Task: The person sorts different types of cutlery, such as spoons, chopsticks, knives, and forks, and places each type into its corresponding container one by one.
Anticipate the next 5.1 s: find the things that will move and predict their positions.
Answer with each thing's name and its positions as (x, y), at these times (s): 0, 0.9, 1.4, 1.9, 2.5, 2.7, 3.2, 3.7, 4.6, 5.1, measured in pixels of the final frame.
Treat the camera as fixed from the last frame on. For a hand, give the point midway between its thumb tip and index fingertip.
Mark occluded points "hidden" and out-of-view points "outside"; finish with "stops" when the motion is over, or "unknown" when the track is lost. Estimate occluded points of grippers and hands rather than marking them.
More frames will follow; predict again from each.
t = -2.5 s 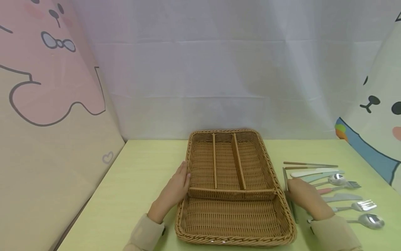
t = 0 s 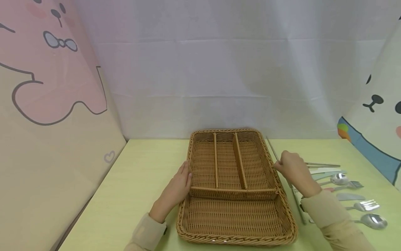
green-handled metal chopstick: (278, 160) (265, 169) (260, 168) (258, 170) stops
right hand: (283, 165) (264, 167) (260, 169) (256, 170) (256, 173) (256, 178) (257, 178) (255, 178) (280, 165) (290, 180)

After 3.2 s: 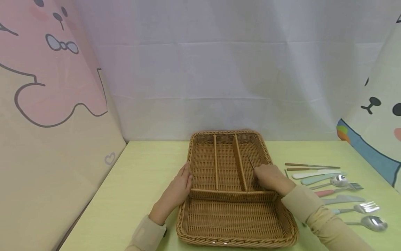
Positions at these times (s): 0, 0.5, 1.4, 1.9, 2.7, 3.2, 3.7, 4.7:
green-handled metal chopstick: (287, 174) (287, 174) (287, 174) (287, 174) (295, 197) (294, 196) (294, 192) (295, 176)
right hand: (257, 179) (255, 179) (280, 167) (290, 181) (292, 189) (291, 190) (291, 190) (288, 170)

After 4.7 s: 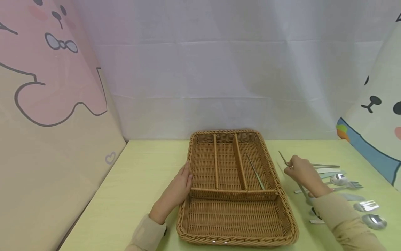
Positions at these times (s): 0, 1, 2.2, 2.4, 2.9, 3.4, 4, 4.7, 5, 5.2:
green-handled metal chopstick: (294, 175) (281, 162) (261, 163) (259, 164) (255, 170) (251, 169) (251, 172) stops
right hand: (288, 169) (275, 155) (255, 154) (254, 157) (250, 163) (249, 168) (247, 175) (247, 171) (248, 166) (251, 162)

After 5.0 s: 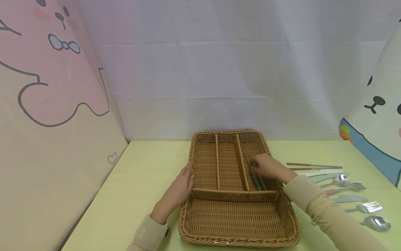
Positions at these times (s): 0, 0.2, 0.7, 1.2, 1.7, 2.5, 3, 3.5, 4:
brown-handled metal chopstick: (314, 168) (314, 168) (314, 168) (314, 168) (314, 168) (321, 168) stops
right hand: (250, 167) (252, 163) (263, 154) (281, 155) (291, 164) (292, 171) (292, 172) (295, 167) (296, 164)

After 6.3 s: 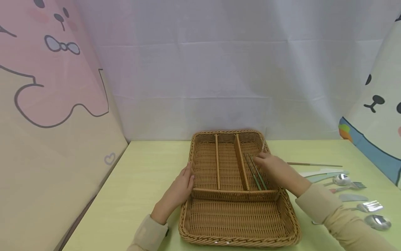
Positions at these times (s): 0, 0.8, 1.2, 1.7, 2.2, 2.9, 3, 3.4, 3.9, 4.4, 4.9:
brown-handled metal chopstick: (263, 148) (254, 160) (252, 164) stops
right hand: (258, 167) (254, 176) (253, 178) (257, 178) (256, 179) (255, 179) (256, 179) (257, 171) (265, 163) (282, 160) (289, 164)

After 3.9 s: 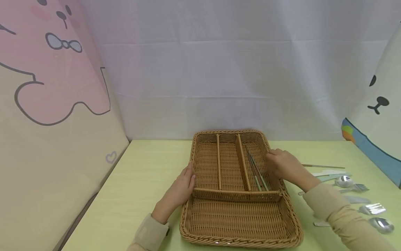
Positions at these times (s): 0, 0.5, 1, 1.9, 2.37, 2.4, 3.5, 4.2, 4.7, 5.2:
brown-handled metal chopstick: (316, 166) (316, 166) (316, 166) (321, 166) (321, 167) (321, 167) (320, 163) (314, 158) (301, 152) (284, 148)
right hand: (267, 164) (284, 160) (291, 165) (293, 167) (294, 170) (294, 170) (298, 165) (293, 161) (283, 159) (271, 160)

